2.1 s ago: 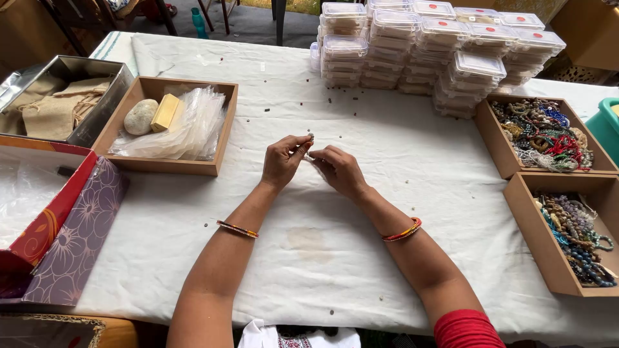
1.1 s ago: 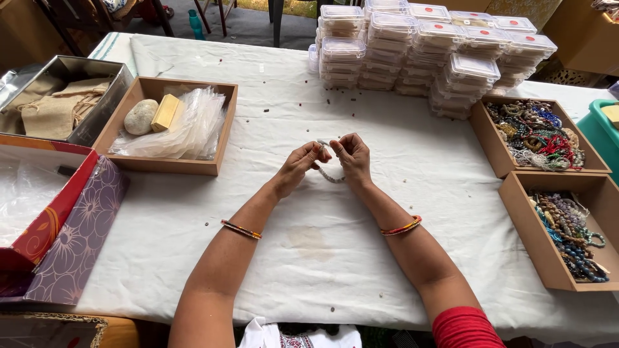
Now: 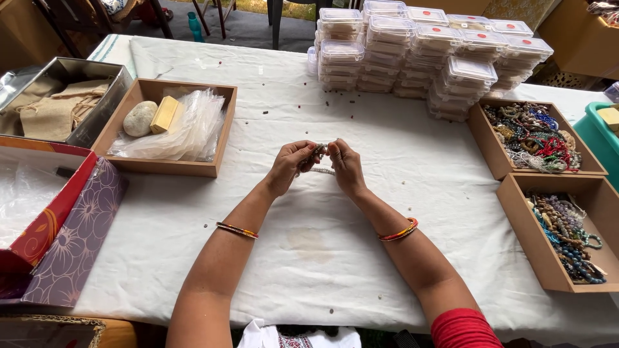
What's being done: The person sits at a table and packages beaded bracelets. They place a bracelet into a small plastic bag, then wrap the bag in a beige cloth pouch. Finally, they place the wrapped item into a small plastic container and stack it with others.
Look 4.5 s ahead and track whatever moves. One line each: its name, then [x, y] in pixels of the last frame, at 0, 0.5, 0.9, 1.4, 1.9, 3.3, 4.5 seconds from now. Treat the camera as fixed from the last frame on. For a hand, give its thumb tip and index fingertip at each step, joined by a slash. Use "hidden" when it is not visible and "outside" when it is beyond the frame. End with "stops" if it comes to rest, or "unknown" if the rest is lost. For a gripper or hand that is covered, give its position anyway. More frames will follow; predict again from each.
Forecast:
grey beaded bracelet: [320, 159] [312, 152] [323, 156] [304, 147] [314, 153] [316, 159] [319, 165]
left hand: [312, 144]/[321, 151] [312, 149]/[313, 147] [316, 147]/[325, 152] [305, 144]/[304, 141] [306, 143]/[317, 151] [319, 162]/[319, 157] [318, 162]/[322, 157]
right hand: [331, 145]/[327, 156] [311, 163]/[316, 160] [329, 145]/[333, 145] [308, 167]/[306, 161] [320, 155]/[323, 153] [316, 163]/[314, 154] [321, 162]/[320, 135]

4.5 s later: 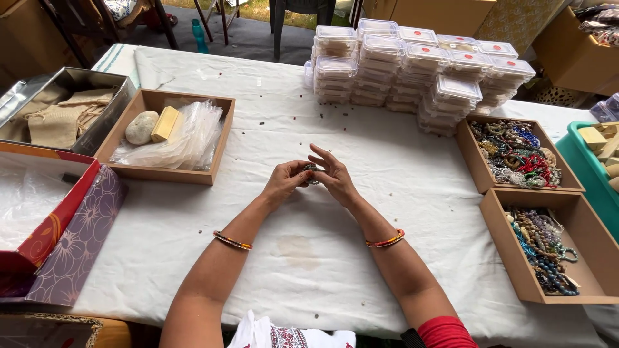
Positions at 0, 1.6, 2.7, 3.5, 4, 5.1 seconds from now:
grey beaded bracelet: [310, 174] [319, 181] [340, 159] [314, 184] [347, 167] [325, 180]
small clear plastic bag: hidden hidden [298, 160] [313, 179] [341, 159] [320, 166]
right hand: [313, 171]/[312, 145] [321, 178]/[312, 168] [342, 159]/[337, 148] [306, 194]/[311, 179] [346, 153]/[348, 160] [340, 153]/[347, 145]

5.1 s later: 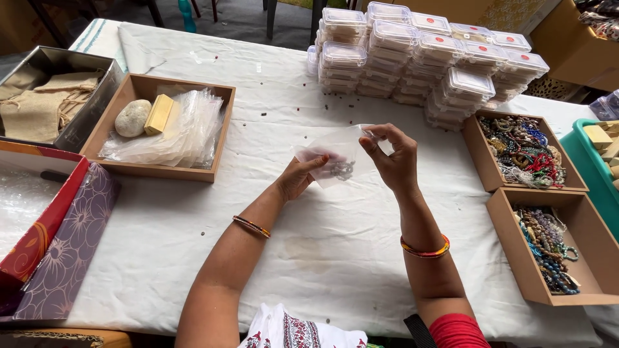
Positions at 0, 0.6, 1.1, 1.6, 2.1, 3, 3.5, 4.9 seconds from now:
grey beaded bracelet: [339, 169] [327, 161] [320, 157] [308, 161] [298, 156] [304, 161] [310, 165] [310, 169]
small clear plastic bag: [335, 155] [327, 143] [331, 138] [329, 138] [326, 143] [334, 150] [339, 155] [338, 162]
left hand: [327, 157]/[336, 152] [307, 147]/[321, 140] [307, 148]/[324, 140] [315, 147]/[311, 144] [306, 140]/[307, 146] [312, 147]/[312, 149] [317, 154]/[312, 154] [317, 166]/[316, 159]
right hand: [359, 142]/[365, 133] [339, 137]/[347, 133] [337, 119]/[342, 113] [359, 130]/[362, 134] [362, 141]/[370, 123] [374, 138]/[367, 125] [364, 144]/[365, 145] [359, 161]/[360, 154]

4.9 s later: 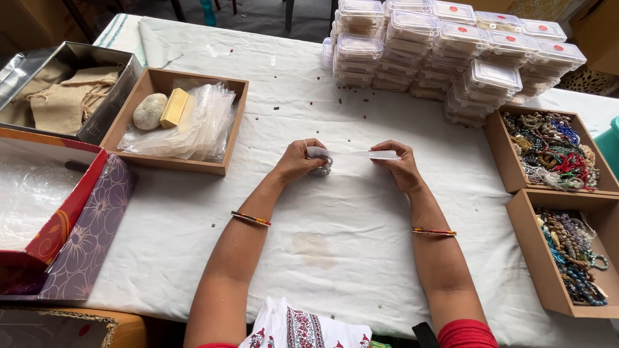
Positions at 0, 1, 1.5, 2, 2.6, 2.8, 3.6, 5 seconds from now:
grey beaded bracelet: [321, 165] [318, 161] [316, 159] [314, 155] [347, 161] [346, 163] [339, 173] [337, 172]
small clear plastic bag: [350, 159] [349, 157] [349, 156] [352, 154] [384, 135] [363, 128] [338, 154] [339, 153]
left hand: [328, 162]/[327, 155] [326, 162]/[325, 154] [323, 152]/[323, 149] [312, 149]/[315, 148] [333, 158]/[334, 161] [342, 160]/[336, 152] [338, 166]/[337, 150] [337, 162]/[336, 157]
right hand: [372, 158]/[373, 150] [369, 154]/[371, 147] [372, 153]/[371, 145] [388, 146]/[387, 144] [360, 154]/[358, 147] [355, 156]/[352, 148] [343, 164]/[337, 160] [344, 163]/[339, 156]

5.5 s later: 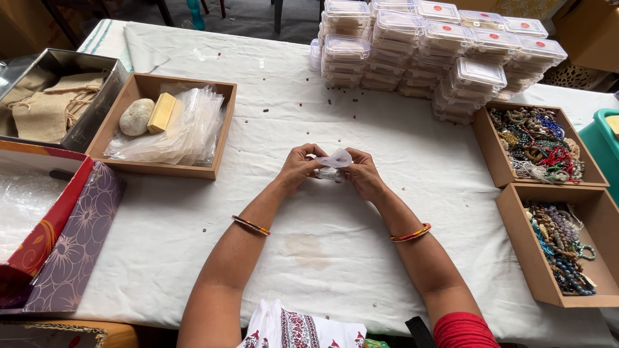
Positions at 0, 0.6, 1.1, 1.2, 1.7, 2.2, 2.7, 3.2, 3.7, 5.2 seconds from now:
left hand: [328, 160]/[326, 159] [319, 151]/[322, 152] [334, 164]/[323, 149] [336, 168]/[325, 155] [336, 170]/[332, 163] [330, 158]/[325, 152] [325, 163]/[328, 157] [322, 158]/[325, 146] [328, 163]/[329, 159] [236, 111]/[225, 89]
right hand: [337, 163]/[334, 156] [335, 163]/[333, 160] [351, 147]/[338, 146] [351, 146]/[340, 149] [347, 151]/[339, 153] [336, 163]/[338, 142] [338, 159]/[337, 154] [336, 161]/[338, 146] [338, 164]/[338, 159] [323, 173]/[319, 165]

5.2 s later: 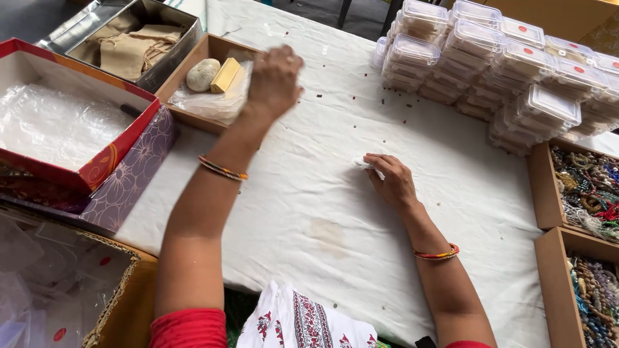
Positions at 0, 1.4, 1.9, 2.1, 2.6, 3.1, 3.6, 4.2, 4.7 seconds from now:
metal tin with hinged lid: [135, 46] [137, 41] [132, 27] [136, 47] [140, 40] stops
bunch of beige cloth pouches: [134, 51] [131, 44] [133, 31] [137, 58] [132, 56] [133, 52] [139, 44] [131, 36] [92, 103]
left hand: [299, 89]/[295, 66] [167, 39]/[167, 56] [179, 45]/[170, 45] [179, 54]/[171, 60] [167, 53]/[144, 27] [155, 56]/[142, 53] [150, 42]/[133, 43] [103, 11]/[90, 8] [58, 107]/[72, 86]

